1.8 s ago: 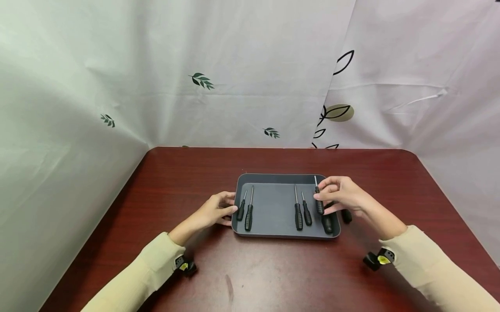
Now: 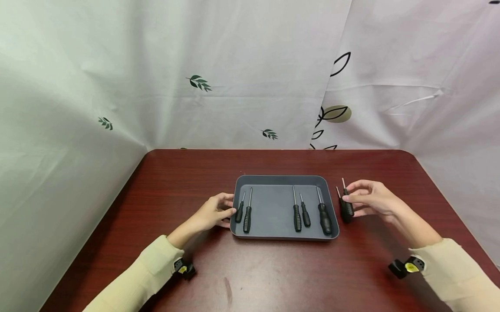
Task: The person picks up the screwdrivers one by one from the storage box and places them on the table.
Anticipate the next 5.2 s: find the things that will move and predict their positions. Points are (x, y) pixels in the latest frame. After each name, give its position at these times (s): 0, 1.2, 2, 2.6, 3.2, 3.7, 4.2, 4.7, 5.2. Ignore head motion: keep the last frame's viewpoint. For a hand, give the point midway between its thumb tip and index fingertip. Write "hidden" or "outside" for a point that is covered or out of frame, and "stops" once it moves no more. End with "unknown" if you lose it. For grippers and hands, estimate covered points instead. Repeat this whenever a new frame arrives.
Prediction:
right hand: (345, 197) (354, 200) (355, 200) (353, 201) (351, 202) (351, 204) (352, 204) (354, 202) (353, 195)

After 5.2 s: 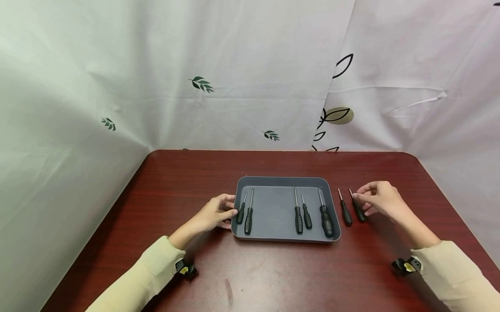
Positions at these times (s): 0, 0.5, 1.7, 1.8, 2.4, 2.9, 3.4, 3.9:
right hand: (355, 197) (342, 194) (298, 201) (294, 202) (272, 206) (259, 212) (247, 215) (244, 215)

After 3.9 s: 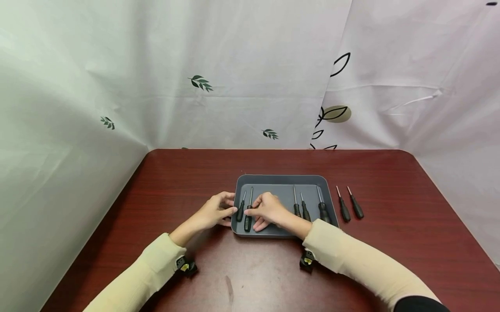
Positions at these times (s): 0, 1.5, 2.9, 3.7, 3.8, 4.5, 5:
long screwdriver with ribbed black handle: (249, 211) (252, 210) (255, 207) (260, 205) (261, 205) (269, 204) (276, 201)
right hand: (244, 213) (245, 214) (249, 209) (255, 210) (256, 210) (265, 207) (272, 205)

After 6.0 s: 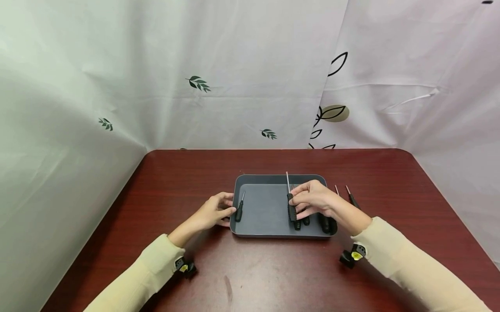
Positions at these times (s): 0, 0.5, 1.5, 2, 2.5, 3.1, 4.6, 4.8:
long screwdriver with ribbed black handle: (291, 198) (298, 199) (314, 195) (323, 194) (331, 195) (341, 196) (368, 196) (369, 196)
right hand: (288, 202) (296, 202) (312, 196) (322, 196) (329, 196) (341, 198) (371, 197) (371, 197)

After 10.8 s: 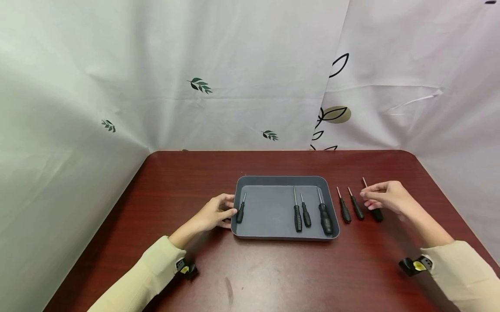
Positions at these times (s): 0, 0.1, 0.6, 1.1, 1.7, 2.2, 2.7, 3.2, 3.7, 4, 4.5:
right hand: (362, 195) (359, 194) (348, 192) (337, 191) (321, 193) (312, 194) (302, 198) (291, 204) (278, 209) (271, 209) (261, 210)

